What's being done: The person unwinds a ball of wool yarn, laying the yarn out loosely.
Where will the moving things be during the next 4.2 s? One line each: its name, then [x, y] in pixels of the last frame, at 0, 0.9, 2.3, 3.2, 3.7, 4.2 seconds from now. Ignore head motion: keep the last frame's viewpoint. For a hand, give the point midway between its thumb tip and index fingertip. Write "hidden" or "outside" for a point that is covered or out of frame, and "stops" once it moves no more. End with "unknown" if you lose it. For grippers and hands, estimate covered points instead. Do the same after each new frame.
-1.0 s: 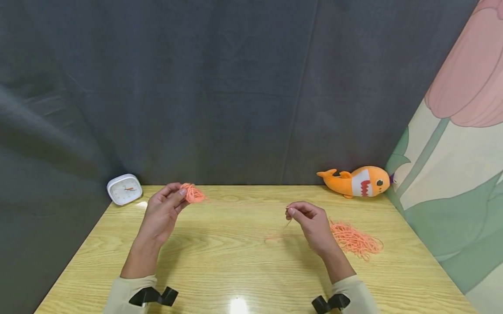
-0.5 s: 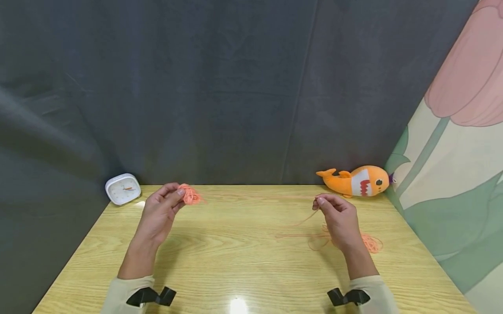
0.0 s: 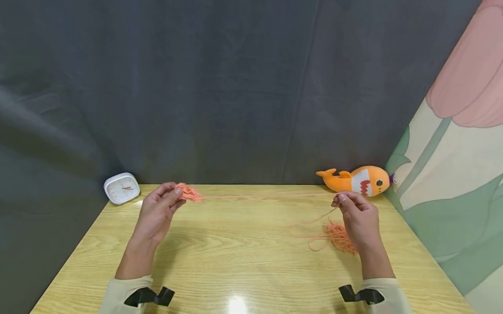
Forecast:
orange wool yarn: [188, 193] [183, 192] [174, 191] stops
left hand: [186, 188] [179, 186] [168, 183] stops
right hand: [344, 196] [377, 194] [419, 205] [386, 211] [381, 205] [299, 199]

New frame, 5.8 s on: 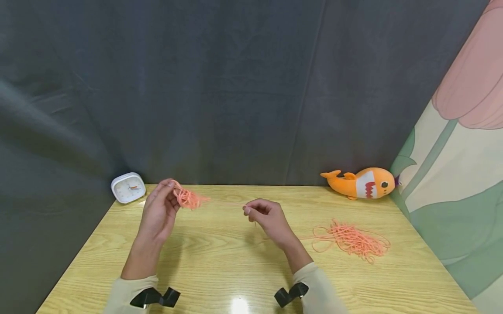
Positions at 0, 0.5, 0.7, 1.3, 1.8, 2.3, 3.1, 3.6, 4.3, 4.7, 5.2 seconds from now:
orange wool yarn: [189, 198] [193, 203] [204, 207] [208, 208] [206, 207] [195, 203] [189, 203] [184, 202] [175, 203] stops
left hand: [180, 183] [193, 187] [204, 194] [214, 203] [210, 198] [200, 192] [194, 191] [190, 190] [182, 190] stops
right hand: [250, 210] [266, 203] [274, 200] [292, 196] [307, 193] [335, 188] [383, 192] [403, 199] [427, 206] [411, 208] [374, 216]

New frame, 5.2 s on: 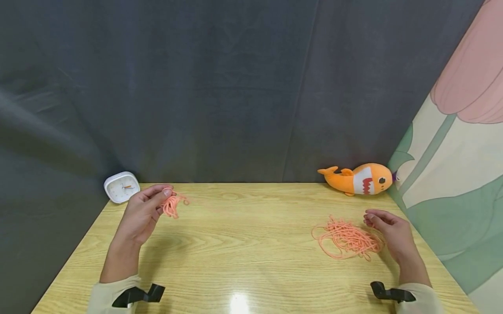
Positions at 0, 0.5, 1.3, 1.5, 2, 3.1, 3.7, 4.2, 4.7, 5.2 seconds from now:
orange wool yarn: [173, 204] [174, 205] [180, 207] [182, 208] [186, 209] [192, 215] stops
left hand: [176, 190] [178, 190] [186, 192] [189, 193] [193, 193] [202, 203] [201, 204] [204, 211] [202, 207] [201, 205]
right hand: [372, 213] [363, 203] [254, 204] [234, 209] [219, 219] [277, 186] [321, 180] [360, 179] [378, 201] [367, 218]

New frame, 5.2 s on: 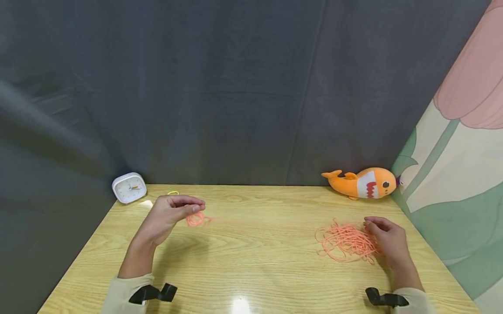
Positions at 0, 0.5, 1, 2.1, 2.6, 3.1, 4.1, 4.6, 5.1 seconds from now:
orange wool yarn: [196, 218] [198, 217] [201, 218] [205, 217] [215, 216] [222, 211] [209, 206] [206, 207] [200, 206]
left hand: [207, 206] [208, 205] [211, 205] [215, 205] [224, 204] [226, 209] [212, 204] [207, 201] [203, 199]
right hand: [371, 221] [347, 202] [248, 213] [232, 218] [227, 217] [236, 211] [305, 191] [336, 187] [369, 189]

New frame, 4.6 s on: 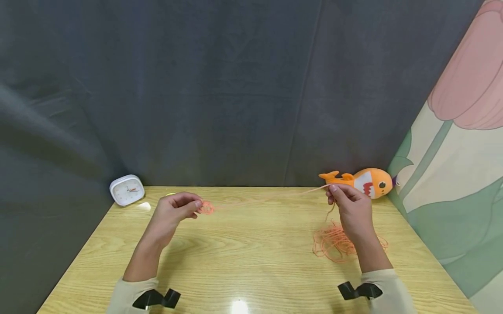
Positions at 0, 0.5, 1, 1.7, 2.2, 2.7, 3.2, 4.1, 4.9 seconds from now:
orange wool yarn: [206, 208] [200, 207] [196, 206] [193, 203] [195, 203] [197, 204] [199, 205] [200, 202] [189, 200]
left hand: [207, 202] [203, 200] [201, 199] [196, 196] [199, 196] [201, 197] [202, 197] [198, 197] [195, 196]
right hand: [334, 187] [366, 189] [399, 197] [385, 220] [378, 212] [286, 202] [233, 210] [273, 203] [327, 185]

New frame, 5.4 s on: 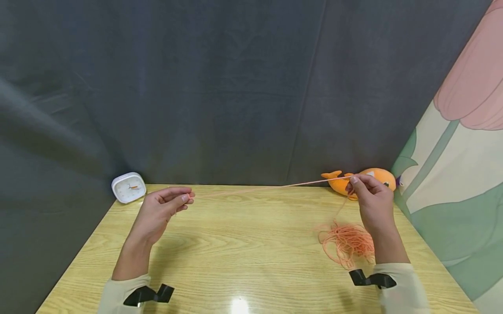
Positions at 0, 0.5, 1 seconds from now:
orange wool yarn: [193, 195] [355, 241] [355, 243]
right hand: [356, 180] [379, 180] [388, 206]

